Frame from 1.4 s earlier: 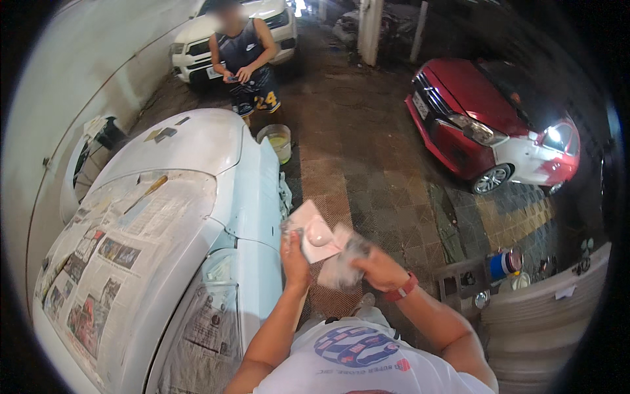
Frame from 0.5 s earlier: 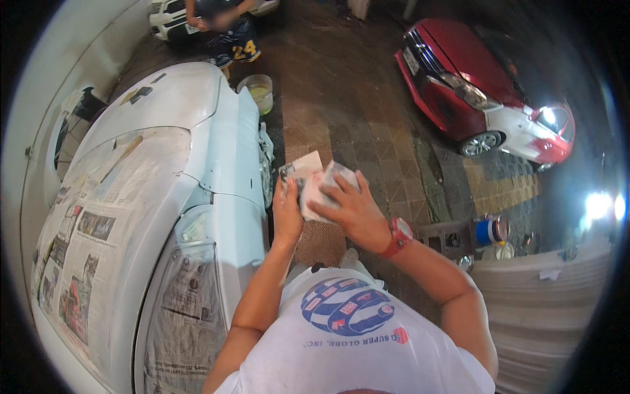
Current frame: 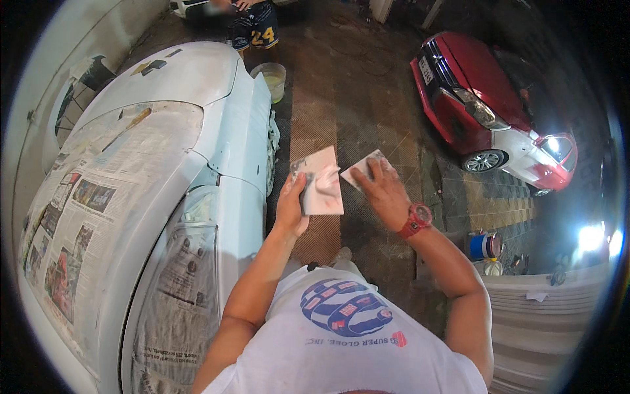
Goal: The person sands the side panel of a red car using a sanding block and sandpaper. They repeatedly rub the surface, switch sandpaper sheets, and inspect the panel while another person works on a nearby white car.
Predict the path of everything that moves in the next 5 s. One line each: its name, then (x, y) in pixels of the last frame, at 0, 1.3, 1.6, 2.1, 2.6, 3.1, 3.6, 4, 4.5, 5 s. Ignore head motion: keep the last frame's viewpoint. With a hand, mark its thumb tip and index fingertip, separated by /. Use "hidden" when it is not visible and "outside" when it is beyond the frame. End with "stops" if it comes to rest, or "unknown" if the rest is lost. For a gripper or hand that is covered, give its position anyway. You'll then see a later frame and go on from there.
metal putty spreader coated with pink filler: (318, 182) (295, 172) (314, 181) (297, 167) (299, 175) (318, 192) (298, 173) (317, 187) (288, 171) (294, 176)
metal putty spreader: (365, 170) (349, 198) (350, 178) (340, 214) (348, 196) (357, 173) (358, 194) (371, 171) (325, 200) (336, 183)
left hand: (302, 172)/(310, 164) (277, 170)/(285, 159) (296, 172)/(305, 163) (276, 166)/(283, 155) (277, 172)/(284, 162) (299, 179)/(309, 172) (280, 170)/(290, 162) (294, 175)/(309, 170) (271, 168)/(279, 159) (280, 170)/(284, 160)
right hand: (369, 189)/(354, 170) (356, 223)/(329, 211) (359, 201)/(343, 175) (351, 207)/(337, 182) (349, 221)/(327, 213) (362, 193)/(350, 165) (359, 195)/(356, 180) (371, 187)/(366, 163) (340, 226)/(314, 210) (344, 200)/(323, 184)

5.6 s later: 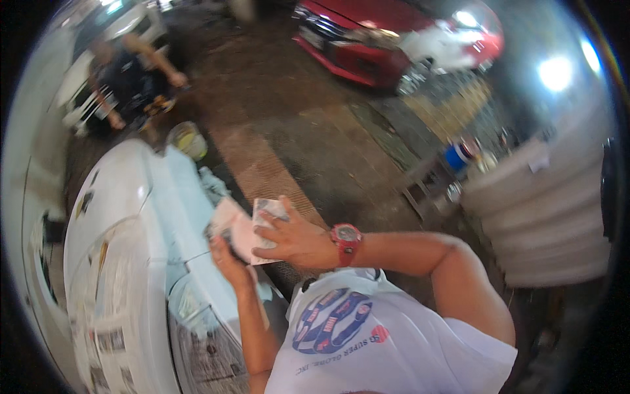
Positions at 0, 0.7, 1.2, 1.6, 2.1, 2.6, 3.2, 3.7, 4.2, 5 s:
metal putty spreader coated with pink filler: (233, 228) (376, 143) (427, 145) (415, 94) (409, 50) (414, 43) (447, 43) (476, 60) (492, 56) (503, 65)
metal putty spreader: (269, 230) (418, 150) (454, 137) (434, 94) (424, 50) (432, 37) (462, 48) (490, 63) (505, 63) (511, 72)
left hand: (217, 235)/(223, 223) (363, 140)/(365, 139) (419, 124)/(423, 130) (410, 87)/(410, 93) (401, 41)/(402, 47) (410, 36)/(409, 39) (443, 36)/(443, 39) (472, 52)/(472, 57) (489, 50)/(487, 53) (500, 59)/(500, 61)
right hand: (282, 252)/(260, 247) (422, 161)/(414, 139) (461, 131)/(454, 122) (433, 104)/(427, 90) (425, 60)/(420, 48) (436, 44)/(429, 35) (463, 53)/(456, 45) (488, 67)/(488, 59) (504, 66)/(503, 60) (513, 76)/(512, 71)

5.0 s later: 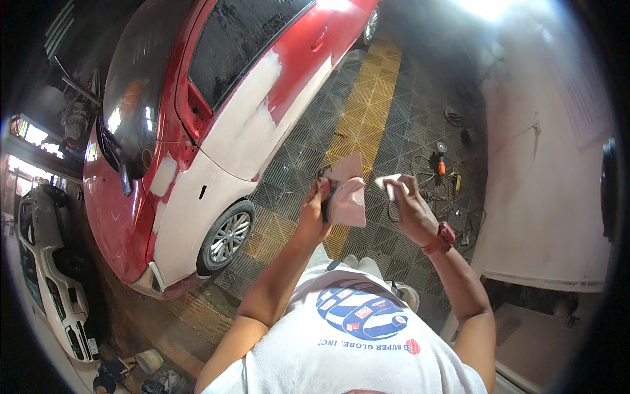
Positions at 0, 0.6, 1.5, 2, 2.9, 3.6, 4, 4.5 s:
metal putty spreader coated with pink filler: (344, 191) (314, 132) (273, 119) (279, 114) (305, 114) (279, 209) (284, 211) (272, 222)
metal putty spreader: (390, 186) (330, 112) (288, 39) (282, 40) (294, 85) (305, 163) (276, 166) (281, 196)
left hand: (321, 179)/(332, 170) (290, 130)/(303, 127) (260, 114)/(258, 124) (266, 108)/(264, 120) (282, 117)/(287, 117) (270, 223)/(264, 219) (271, 227)/(262, 219) (263, 235)/(255, 229)
right hand: (399, 197)/(393, 177) (327, 121)/(328, 118) (292, 42)/(291, 38) (289, 43)/(288, 38) (288, 72)/(281, 82) (324, 168)/(311, 189) (290, 156)/(272, 175) (299, 180)/(282, 205)

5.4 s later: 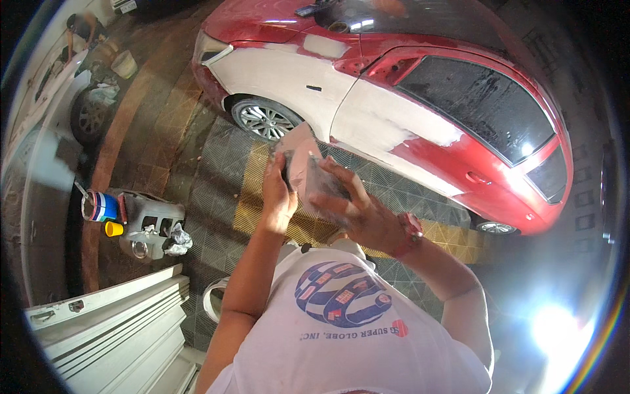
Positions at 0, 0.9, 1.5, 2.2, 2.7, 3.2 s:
metal putty spreader coated with pink filler: (297, 158) (312, 179) (276, 154) (304, 161) (314, 173) (284, 156)
metal putty spreader: (325, 187) (357, 187) (333, 174) (348, 147) (356, 140) (324, 182)
left hand: (277, 154)/(284, 147) (288, 165)/(305, 161) (253, 153)/(260, 145) (289, 155)/(291, 146) (295, 157)/(305, 151) (264, 154)/(272, 146)
right hand: (340, 205)/(312, 187) (365, 176)/(362, 152) (341, 200)/(316, 194) (352, 169)/(325, 162) (370, 159)/(346, 132) (331, 209)/(304, 200)

